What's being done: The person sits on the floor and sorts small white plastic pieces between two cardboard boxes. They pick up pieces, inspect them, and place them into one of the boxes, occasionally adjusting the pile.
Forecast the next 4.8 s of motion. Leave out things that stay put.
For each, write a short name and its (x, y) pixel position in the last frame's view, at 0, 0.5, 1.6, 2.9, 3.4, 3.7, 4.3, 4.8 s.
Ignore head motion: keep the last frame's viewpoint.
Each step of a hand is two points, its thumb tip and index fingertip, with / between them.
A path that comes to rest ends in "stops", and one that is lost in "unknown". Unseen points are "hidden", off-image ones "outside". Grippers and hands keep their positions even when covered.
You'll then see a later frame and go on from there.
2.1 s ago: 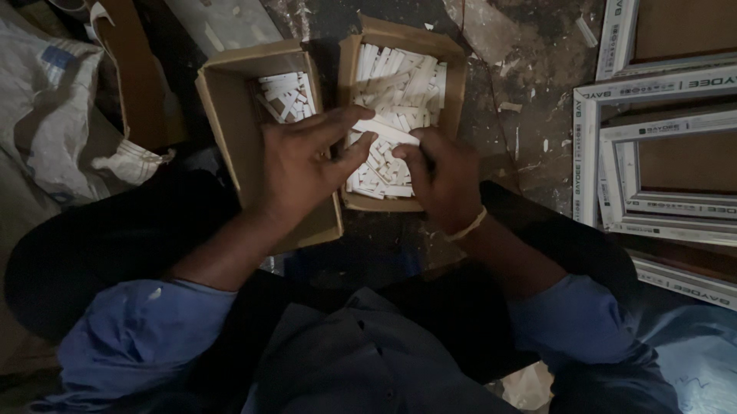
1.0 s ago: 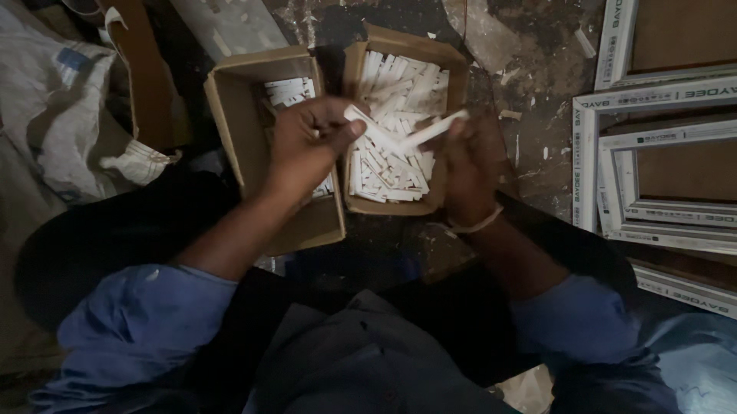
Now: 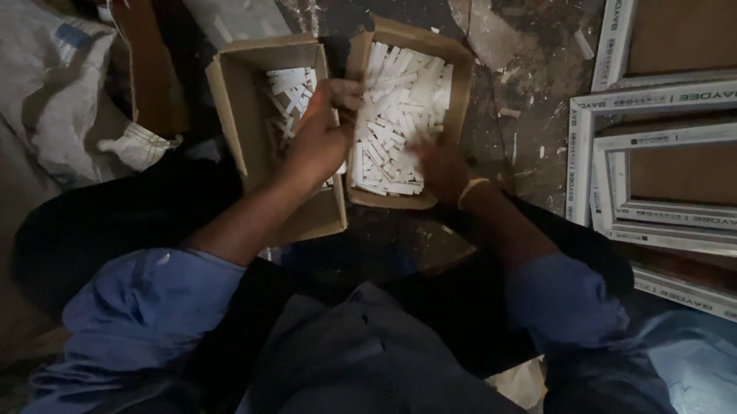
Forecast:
white plastic strip: hidden (361, 128) (386, 140) (394, 132) (442, 125) (400, 131) hidden hidden
left hand: (347, 135)/(360, 91) (384, 142)/(381, 117) (379, 143)/(385, 128) (384, 139)/(386, 124) (391, 146)/(399, 98) (384, 129)/(371, 83) (296, 75)/(289, 78) (307, 168)/(303, 148)
right hand: (417, 168)/(400, 151) (382, 163)/(385, 148) (387, 160)/(395, 156) (408, 137)/(406, 140) (462, 98)/(437, 108) (399, 149)/(390, 126) (428, 136)/(431, 96) (434, 163)/(434, 112)

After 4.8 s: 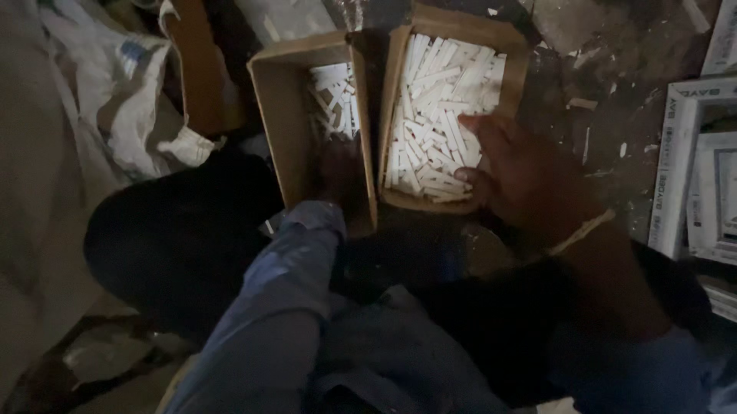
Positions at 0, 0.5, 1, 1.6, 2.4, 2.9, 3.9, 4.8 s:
bunch of white plastic strips: hidden hidden hidden hidden (400, 106) (400, 64) (394, 82) (380, 83)
left hand: (352, 161)/(349, 141) (352, 180)/(346, 166) (360, 181)/(352, 171) (366, 160)/(359, 156) (416, 113)/(438, 67) (421, 77)/(424, 32) (427, 130)/(435, 80) (419, 117)/(407, 68)
right hand: (461, 175)/(465, 118) (447, 174)/(446, 123) (443, 169)/(446, 119) (422, 143)/(420, 89) (391, 177)/(420, 46) (419, 101)/(435, 39) (443, 121)/(444, 125) (463, 103)/(487, 65)

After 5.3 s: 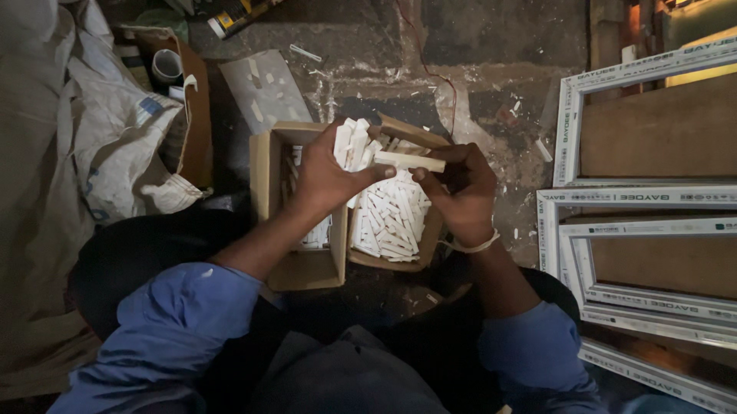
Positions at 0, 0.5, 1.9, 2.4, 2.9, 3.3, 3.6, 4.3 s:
bunch of white plastic strips: (355, 149) (346, 146) (343, 140) (372, 166) (362, 148) (340, 126) (337, 124) (346, 159)
white plastic strip: (410, 161) (394, 159) (450, 156) (404, 201) (394, 177) hidden hidden hidden
left hand: (392, 170)/(371, 135) (379, 160)/(361, 127) (379, 162)/(366, 128) (394, 198)/(388, 155) (386, 175)/(372, 140) (372, 132)/(364, 117) (364, 126)/(357, 113) (368, 175)/(362, 153)
right hand: (417, 171)/(435, 158) (403, 177)/(418, 164) (453, 168)/(451, 160) (406, 182)/(398, 172) (395, 184)/(391, 166) (403, 176)/(416, 170) (420, 147)/(419, 144) (377, 196)/(380, 178)

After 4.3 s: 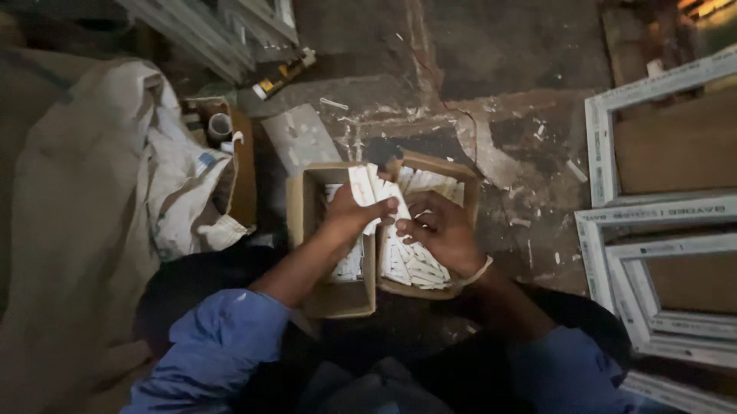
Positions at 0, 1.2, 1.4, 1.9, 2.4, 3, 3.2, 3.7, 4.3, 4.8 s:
bunch of white plastic strips: (372, 191) (381, 195) (384, 197) (386, 210) (387, 191) (360, 172) (380, 184) (404, 174) (355, 166) (359, 168)
white plastic strip: hidden hidden hidden hidden (415, 204) (472, 193) (434, 196) (472, 188) (513, 179) hidden
left hand: (392, 204)/(386, 184) (401, 221)/(401, 192) (402, 225)/(404, 195) (401, 229)/(405, 203) (411, 213)/(401, 187) (386, 184)/(375, 168) (400, 200)/(392, 179) (420, 189)/(410, 174) (384, 175)/(374, 171) (385, 169)/(382, 167)
right hand: (402, 223)/(404, 206) (407, 229)/(400, 226) (412, 232)/(402, 226) (403, 234)/(399, 239) (418, 215)/(425, 218) (484, 172)/(474, 178) (426, 198)/(420, 190) (425, 209)/(426, 197) (503, 176)/(501, 165) (446, 171)/(442, 189)

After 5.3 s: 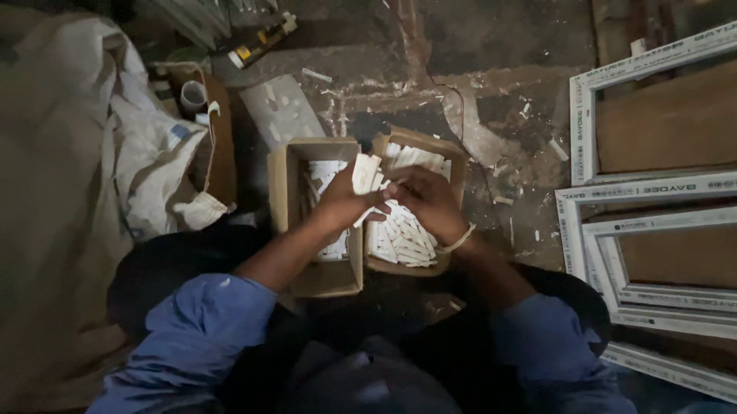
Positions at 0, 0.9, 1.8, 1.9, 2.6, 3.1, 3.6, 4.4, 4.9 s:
bunch of white plastic strips: (367, 177) (346, 163) (359, 170) (360, 169) (367, 178) (369, 169) (365, 172) (375, 187) (372, 177)
white plastic strip: hidden hidden hidden hidden hidden hidden hidden (397, 214) (396, 183)
left hand: (390, 192)/(383, 172) (368, 174)/(365, 155) (381, 184)/(372, 169) (383, 187)/(373, 169) (383, 189)/(376, 182) (390, 182)/(385, 184) (386, 187)/(382, 176) (376, 196)/(383, 174) (386, 185)/(386, 162)
right hand: (394, 187)/(389, 175) (417, 194)/(416, 193) (390, 187)/(385, 179) (392, 185)/(385, 177) (383, 198)/(389, 194) (391, 201)/(389, 189) (391, 192)/(389, 188) (393, 194)/(372, 191) (400, 186)/(390, 178)

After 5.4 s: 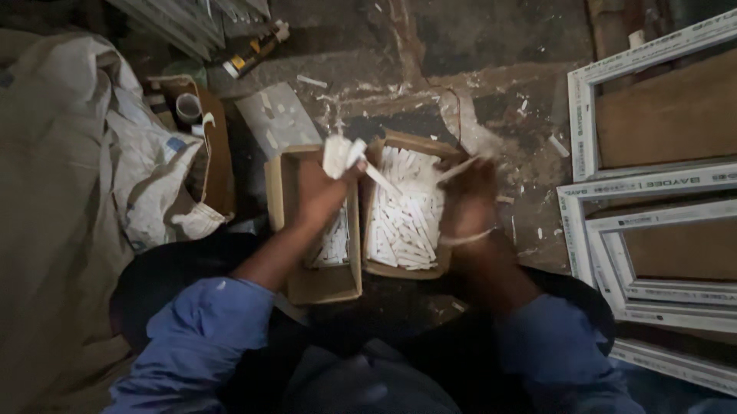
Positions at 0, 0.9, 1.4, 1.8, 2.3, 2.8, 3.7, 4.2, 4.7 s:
bunch of white plastic strips: (342, 156) (364, 166) (382, 200) (389, 193) (386, 186) (387, 197) (401, 212) (389, 196) (382, 192)
left hand: (364, 166)/(355, 161) (381, 177)/(372, 161) (391, 216)/(384, 202) (405, 210)/(390, 185) (395, 197)/(397, 181) (404, 212)/(393, 191) (384, 215)/(406, 195) (403, 213)/(396, 199) (399, 213)/(392, 198)
right hand: (482, 157)/(465, 153) (446, 199)/(456, 181) (385, 242)/(383, 237) (416, 231)/(420, 223) (438, 191)/(435, 184) (412, 206)/(403, 204) (421, 202)/(410, 202) (412, 216)/(414, 216) (431, 212)/(424, 211)

